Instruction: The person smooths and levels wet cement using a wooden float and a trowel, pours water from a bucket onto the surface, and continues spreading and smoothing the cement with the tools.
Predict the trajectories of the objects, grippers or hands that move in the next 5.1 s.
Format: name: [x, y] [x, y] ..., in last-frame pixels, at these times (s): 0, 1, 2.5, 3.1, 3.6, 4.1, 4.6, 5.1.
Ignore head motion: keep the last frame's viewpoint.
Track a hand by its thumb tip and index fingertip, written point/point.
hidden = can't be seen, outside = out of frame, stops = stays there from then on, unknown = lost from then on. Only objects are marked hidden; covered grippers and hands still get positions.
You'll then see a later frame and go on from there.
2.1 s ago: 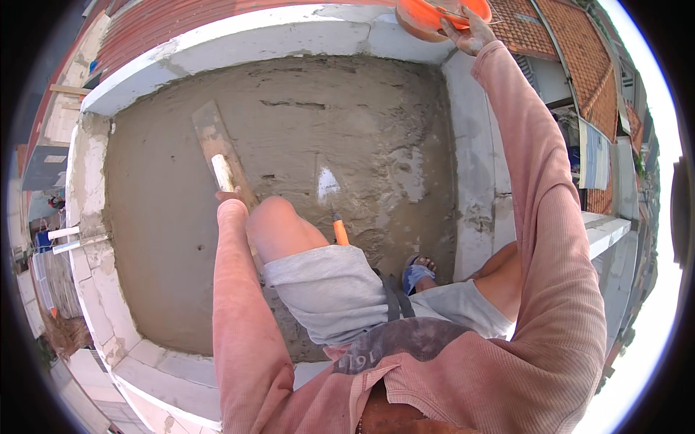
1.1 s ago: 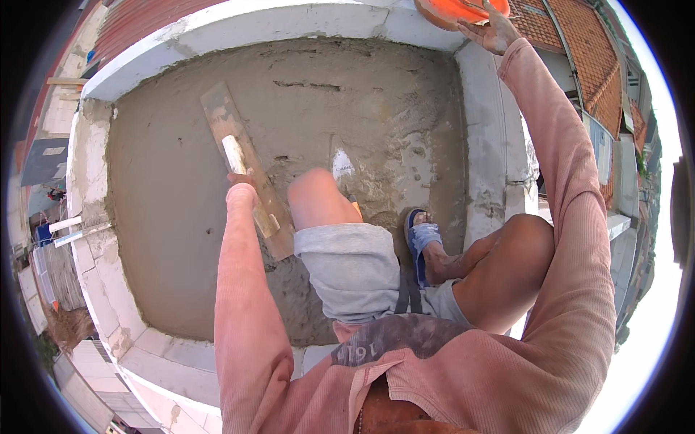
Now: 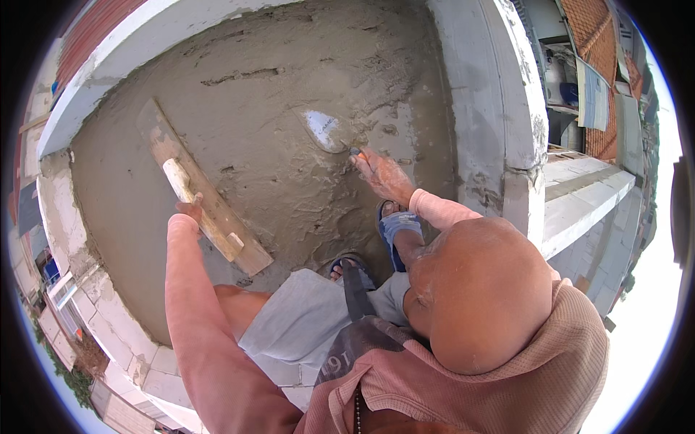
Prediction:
long wooden float: [198, 195] [198, 194] [199, 194] [194, 199] [194, 196] [203, 188] [205, 178] [210, 175]
pointed trowel with orange handle: [335, 140] [376, 81] [380, 50] [360, 38] [367, 36] [327, 39] [209, 70] [425, 46]
left hand: [200, 194]/[183, 207] [199, 193]/[182, 205] [198, 191]/[180, 203] [194, 197]/[176, 209] [194, 197]/[177, 209] [206, 181]/[189, 192] [208, 183]/[189, 193] [216, 175]/[191, 186]
right hand: [357, 162]/[364, 159] [391, 89]/[397, 98] [394, 58]/[393, 80] [367, 40]/[366, 58] [370, 46]/[385, 53] [330, 51]/[328, 56] [222, 81]/[226, 76] [420, 50]/[422, 47]

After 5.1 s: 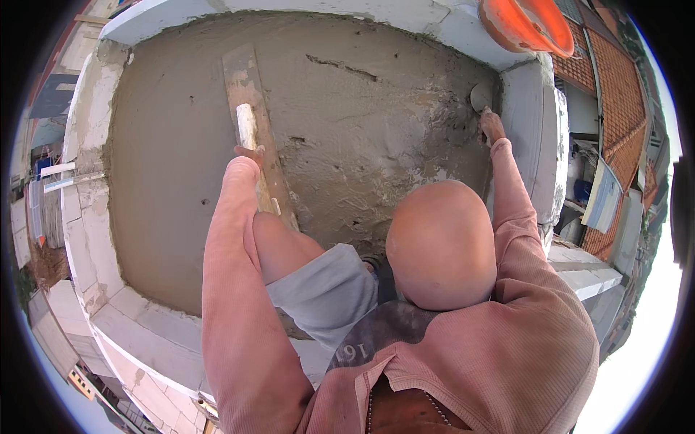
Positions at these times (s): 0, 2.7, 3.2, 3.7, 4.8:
long wooden float: [255, 143] hidden hidden [243, 146] [242, 146]
pointed trowel with orange handle: [482, 104] [469, 123] [412, 139] [475, 140] [352, 100]
right hand: [475, 106]/[476, 104] [480, 128]/[470, 144] [422, 150]/[425, 159] [476, 146]/[473, 157] [373, 106]/[385, 102]

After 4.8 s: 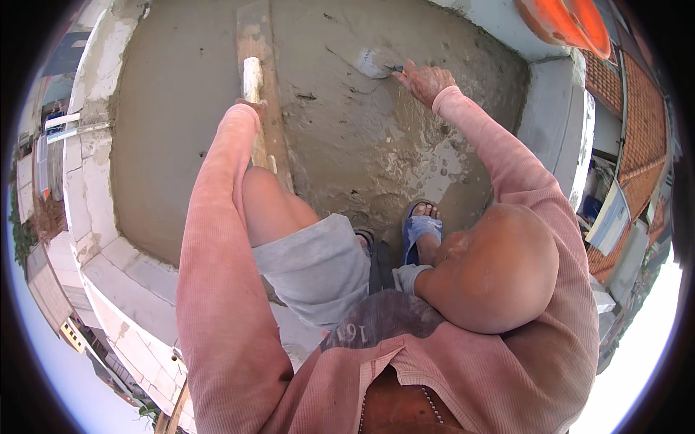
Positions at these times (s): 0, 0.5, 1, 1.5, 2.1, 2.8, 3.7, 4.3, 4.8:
pointed trowel with orange handle: [380, 66] [376, 76] [373, 177] [397, 57] [374, 107] [395, 157] [501, 113] [341, 96] [515, 103]
left hand: [267, 101]/[241, 111] [270, 100]/[245, 111] [270, 101]/[248, 112] [272, 99]/[251, 109] [271, 100]/[252, 109] [269, 98]/[248, 107] [269, 99]/[247, 102] [248, 103]/[229, 110] [266, 101]/[239, 101]
right hand: [400, 76]/[414, 74] [395, 79]/[412, 96] [394, 177]/[407, 168] [414, 67]/[426, 73] [391, 123]/[401, 120] [428, 167]/[438, 160] [504, 124]/[510, 135] [359, 101]/[369, 110] [509, 108]/[504, 120]

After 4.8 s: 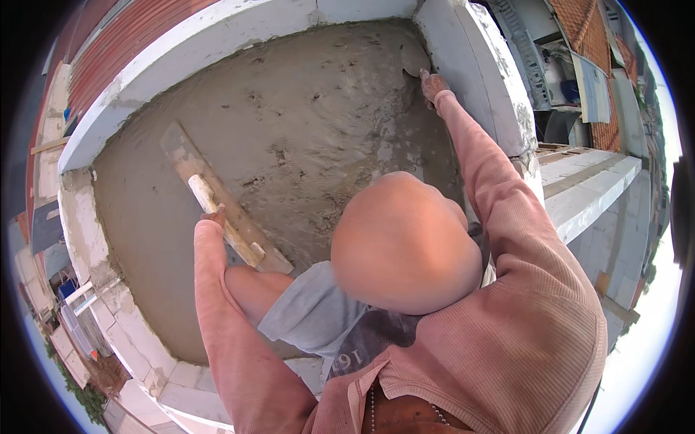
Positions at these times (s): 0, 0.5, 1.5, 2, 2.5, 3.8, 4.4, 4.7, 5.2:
long wooden float: [219, 203] [221, 203] [225, 202] [220, 210] [238, 216] [383, 352] [357, 313] [332, 335] [344, 349]
pointed trowel with orange handle: [417, 64] [333, 66] [419, 134] [357, 162] [457, 130] [411, 175] [226, 109] [274, 170] [355, 264]
right hand: [414, 72]/[419, 86] [339, 77]/[343, 87] [416, 151]/[427, 157] [395, 150]/[403, 159] [486, 150]/[492, 171] [466, 160]/[471, 170] [237, 108]/[248, 111] [226, 168]/[233, 163] [363, 250]/[368, 236]

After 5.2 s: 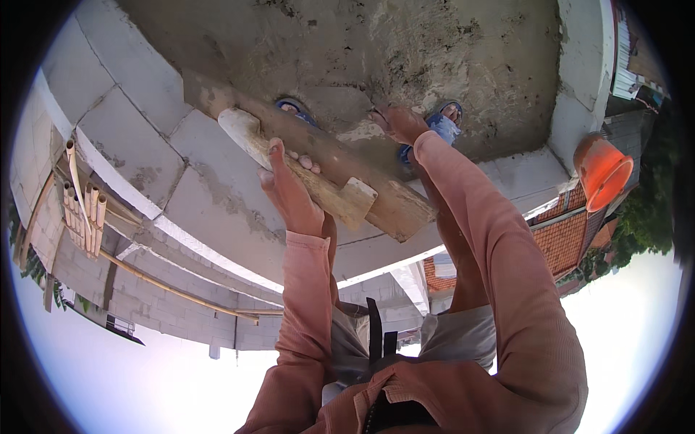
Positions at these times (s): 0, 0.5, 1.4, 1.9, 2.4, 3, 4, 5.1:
long wooden float: [304, 157] [288, 176] [288, 180] [295, 168] [298, 169] [299, 169] [305, 169] outside
pointed trowel with orange handle: [350, 107] [378, 68] [421, 64] [423, 59] [407, 70] [384, 52] [399, 88] [419, 78]
left hand: [277, 148]/[281, 154] [265, 153]/[277, 154] [262, 160]/[271, 164] [279, 152]/[280, 161] [281, 152]/[283, 159] [274, 158]/[278, 166] [282, 156]/[284, 160] [376, 51]/[356, 61]
right hand: [374, 117]/[382, 115] [412, 72]/[416, 69] [426, 104]/[432, 98] [423, 80]/[429, 75] [423, 98]/[428, 92] [394, 75]/[402, 69] [401, 112]/[412, 109] [406, 127]/[410, 116]

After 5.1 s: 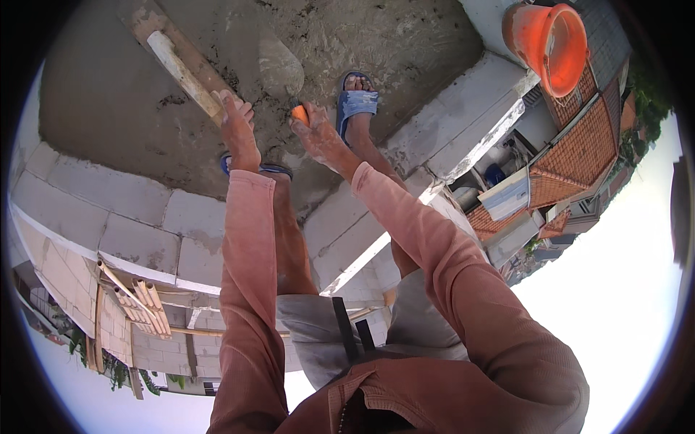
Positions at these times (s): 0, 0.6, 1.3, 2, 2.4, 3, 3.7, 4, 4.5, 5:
pointed trowel with orange handle: [285, 80] [296, 170] [229, 245] [266, 303] [288, 319] [276, 312] [269, 304] [259, 292] [255, 288] [267, 283]
orange plastic bucket: [546, 46] [550, 53] [538, 45] [399, 118] [322, 163] [379, 118] [429, 79] [509, 64] [537, 41] [461, 4]
left hand: [233, 91]/[238, 99] [312, 194]/[320, 199] [247, 258]/[263, 258] [280, 307]/[295, 300] [301, 323]/[315, 316] [295, 323]/[309, 315] [284, 314]/[304, 306] [273, 307]/[295, 298] [271, 295]/[294, 289] [292, 299]/[312, 287]
right hand: [296, 127]/[301, 113] [585, 76]/[579, 73] [551, 87]/[543, 80] [470, 119]/[456, 105] [363, 155]/[349, 138] [429, 111]/[413, 90] [481, 101]/[472, 87] [531, 115]/[526, 104] [544, 83]/[539, 78] [520, 43]/[510, 34]

